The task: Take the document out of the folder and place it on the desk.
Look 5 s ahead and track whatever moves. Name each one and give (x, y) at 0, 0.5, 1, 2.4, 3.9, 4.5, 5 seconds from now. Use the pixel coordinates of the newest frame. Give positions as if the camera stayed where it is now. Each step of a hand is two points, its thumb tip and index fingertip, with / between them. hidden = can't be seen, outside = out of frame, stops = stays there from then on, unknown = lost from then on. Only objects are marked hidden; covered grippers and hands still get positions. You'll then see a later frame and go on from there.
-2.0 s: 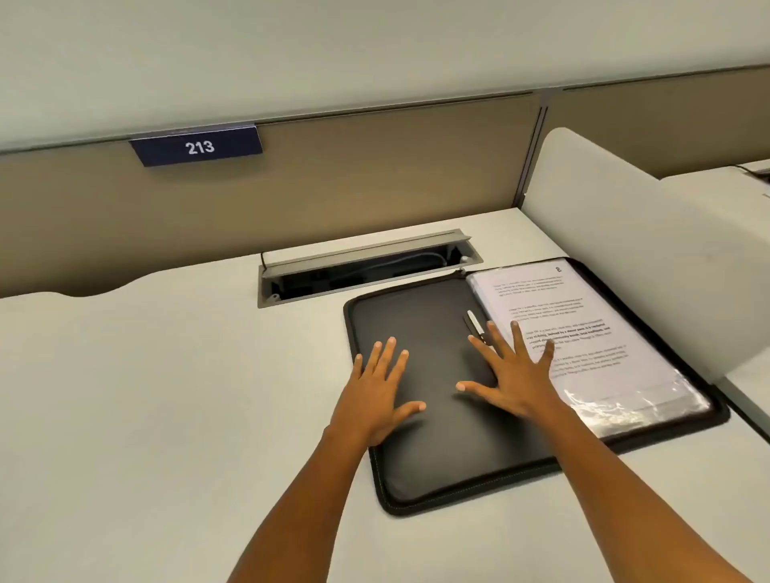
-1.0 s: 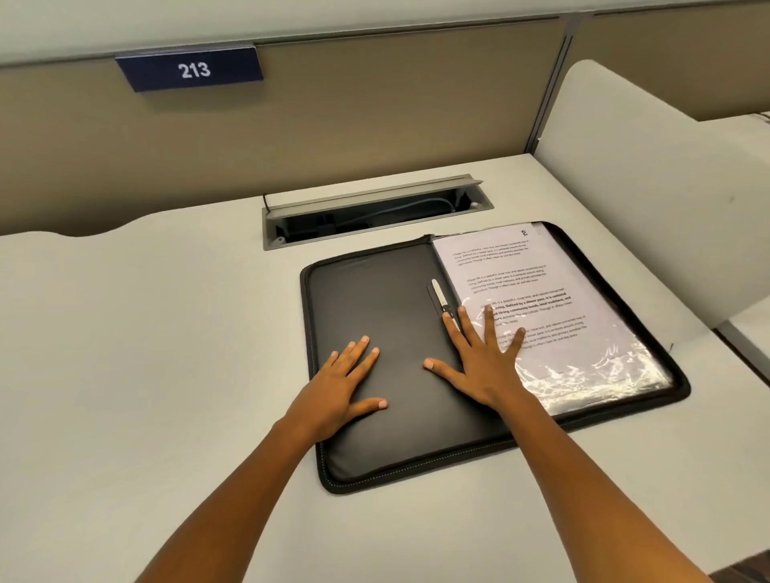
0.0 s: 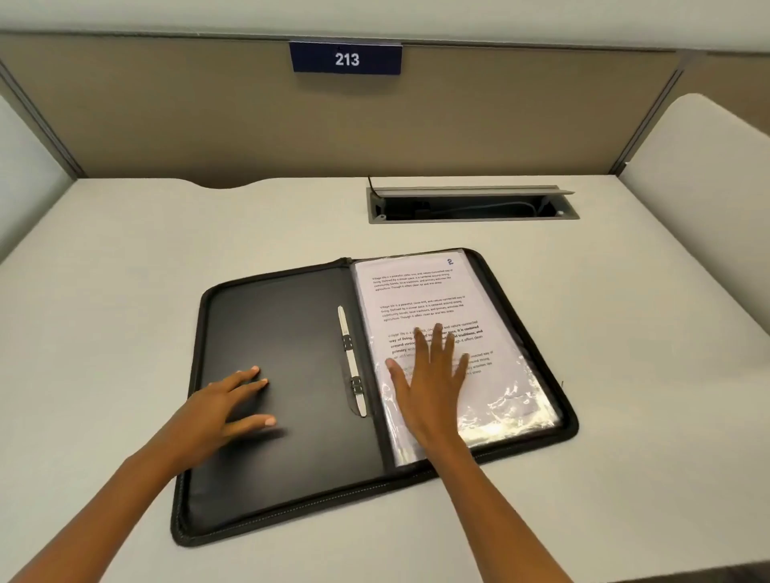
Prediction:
black zip folder with clear sleeves: (367, 379) (366, 378) (366, 378) (366, 378) (366, 378) (281, 366) (260, 365)
printed sheet marked 2: (433, 327) (433, 327) (307, 338) hidden (336, 314) stops
left hand: (271, 421)/(270, 375) (310, 384)/(309, 364) (242, 331)/(283, 341) (233, 394)/(231, 388) (461, 424)/(427, 357) (362, 405)/(336, 349) (335, 390)/(333, 360)
right hand: (388, 355)/(420, 323) (466, 388)/(489, 355) (273, 474)/(271, 412) (477, 408)/(509, 383) (522, 383)/(519, 371) (425, 376)/(432, 347) (367, 397)/(371, 363)

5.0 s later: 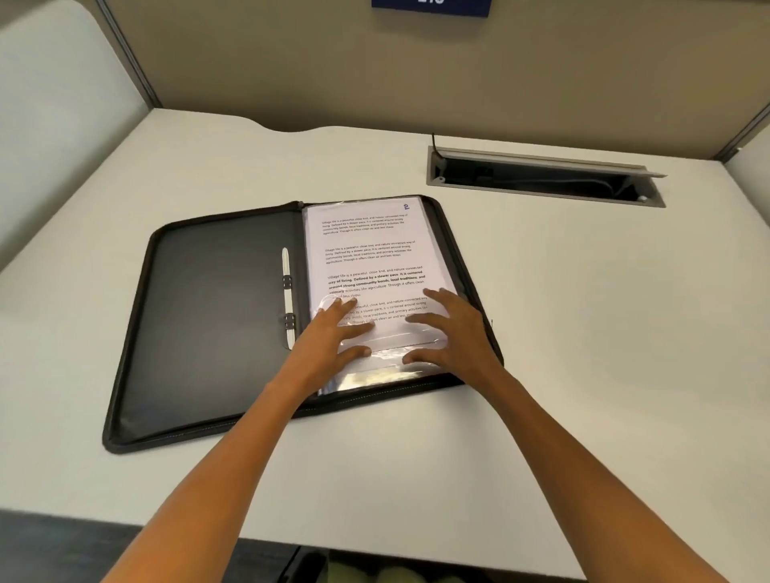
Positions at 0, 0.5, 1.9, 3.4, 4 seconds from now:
printed sheet marked 2: (373, 269) (373, 269) (380, 293) (399, 394) (438, 453)
left hand: (370, 346)/(371, 317) (358, 330)/(359, 326) (388, 399)/(390, 351) (337, 419)/(334, 412) (372, 498)/(373, 499)
right hand: (401, 357)/(409, 326) (389, 355)/(386, 342) (448, 365)/(436, 346) (460, 411)/(469, 394) (505, 462)/(516, 441)

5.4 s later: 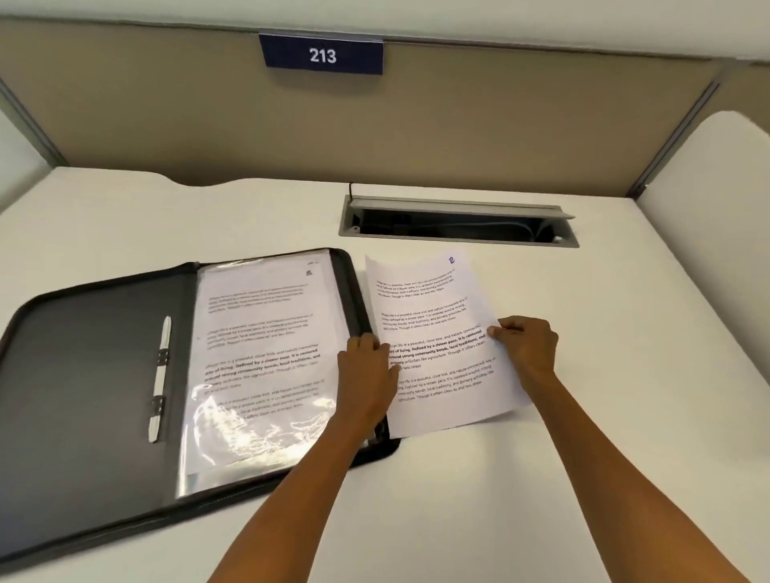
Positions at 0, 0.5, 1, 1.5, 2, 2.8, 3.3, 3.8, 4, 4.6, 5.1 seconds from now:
printed sheet marked 8: (265, 356) (265, 356) (265, 356) (265, 356) (265, 356) (251, 366) (256, 377) (251, 424) (253, 464) (261, 515) outside
left hand: (396, 355)/(387, 341) (378, 371)/(377, 348) (286, 389)/(273, 370) (61, 434)/(60, 434) (200, 459)/(195, 441) (228, 454)/(235, 441) (221, 460)/(230, 444) (208, 520)/(211, 506) (210, 521)/(208, 509) (196, 563)/(198, 546) outside
right hand: (491, 327)/(497, 322) (415, 362)/(418, 327) (369, 371)/(375, 338) (281, 456)/(283, 421) (279, 431)/(282, 432) (310, 476)/(277, 433) (330, 456)/(313, 427) (328, 511)/(303, 500) (334, 557)/(311, 543) (361, 494)/(368, 480) outside/(402, 567)

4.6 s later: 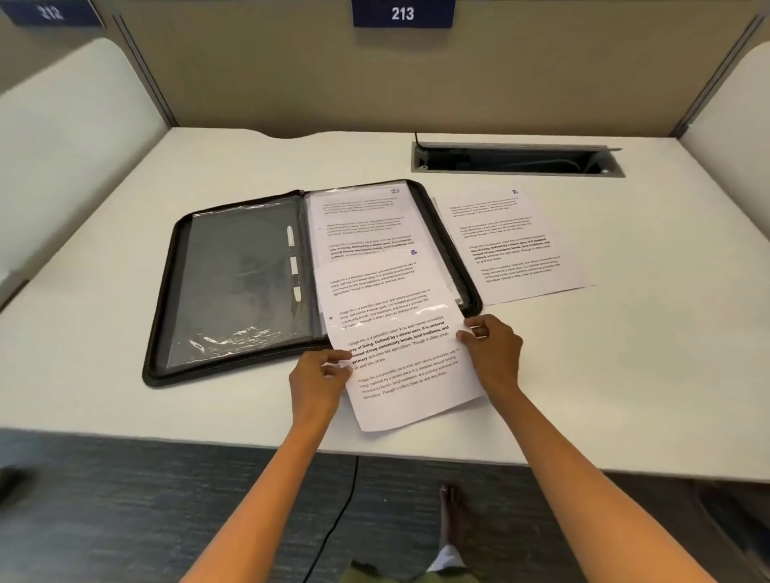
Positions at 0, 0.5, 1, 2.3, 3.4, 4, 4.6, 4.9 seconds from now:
printed sheet marked 8: (391, 337) (422, 380) (510, 403) (515, 244) stops
printed sheet marked 10: (363, 219) (363, 219) (363, 219) (363, 219) (366, 235) (363, 221) (366, 233) (366, 236)
left hand: (347, 366)/(348, 355) (368, 418)/(363, 409) (456, 455)/(442, 432) (401, 252)/(393, 240) (378, 308)/(365, 291) (380, 292)/(372, 278) (369, 274)/(370, 271) (370, 276)/(372, 274)
right hand: (459, 332)/(463, 324) (505, 374)/(499, 364) (609, 392)/(610, 381) (506, 268)/(498, 248) (405, 269)/(405, 277) (398, 261)/(405, 268) (405, 320)/(383, 298) (422, 310)/(413, 292)

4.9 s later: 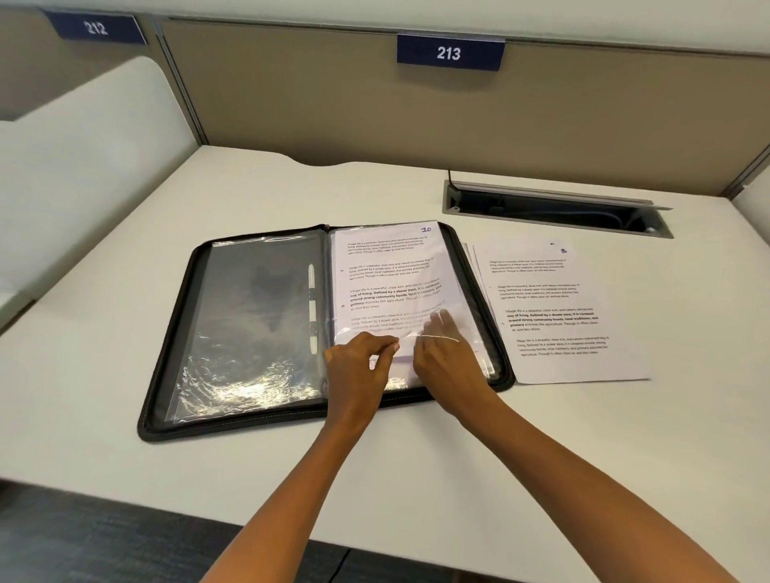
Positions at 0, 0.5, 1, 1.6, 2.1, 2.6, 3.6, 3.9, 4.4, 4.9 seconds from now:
printed sheet marked 10: (395, 293) (403, 340) (412, 408) (441, 452) (528, 486) (583, 332) (546, 309) stops
left hand: (397, 344)/(399, 340) (371, 370)/(368, 357) (350, 422)/(342, 411) (378, 495)/(380, 487) (461, 536)/(456, 522) (484, 353)/(484, 345) (325, 308)/(320, 305) (227, 348)/(223, 346) (329, 344)/(312, 335) (376, 346)/(378, 343)
right hand: (448, 378)/(440, 357) (455, 409)/(444, 418) (476, 427)/(481, 419) (517, 445)/(515, 431) (621, 466)/(618, 453) (657, 333)/(661, 320) (508, 305)/(514, 294) (423, 367)/(419, 332) (413, 328)/(412, 333) (405, 330)/(405, 314)

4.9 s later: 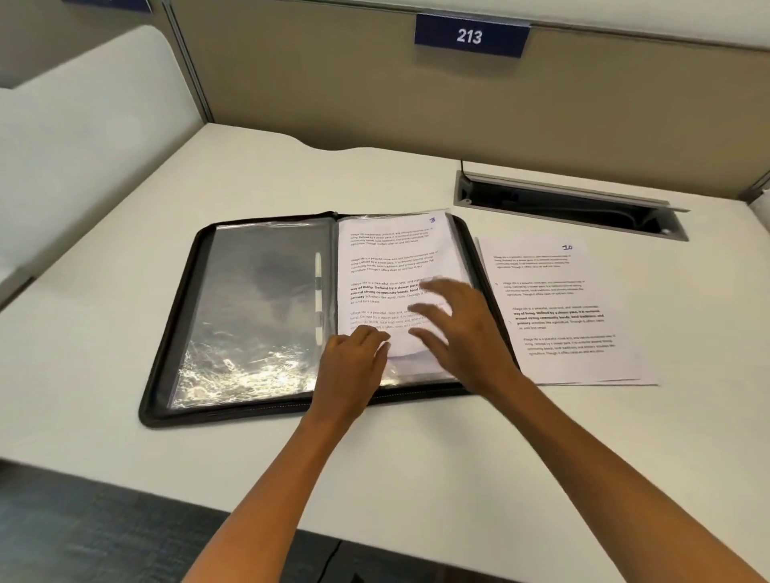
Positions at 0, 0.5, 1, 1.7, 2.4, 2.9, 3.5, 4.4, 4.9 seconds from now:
printed sheet marked 3: (396, 284) (398, 288) (405, 306) (414, 392) (435, 452) (500, 529) (561, 373) (563, 316) (563, 316)
left hand: (385, 341)/(386, 338) (388, 343)/(388, 345) (384, 369)/(386, 357) (351, 403)/(350, 398) (362, 470)/(364, 461) (417, 529)/(419, 515) (458, 365)/(452, 351) (408, 325)/(408, 323) (266, 350)/(273, 352)
right hand: (415, 326)/(416, 310) (451, 393)/(434, 337) (470, 380)/(446, 346) (472, 470)/(470, 465) (503, 446)/(513, 432) (581, 501)/(589, 488) (642, 378)/(650, 368) (606, 316)/(624, 301) (449, 367)/(454, 344)

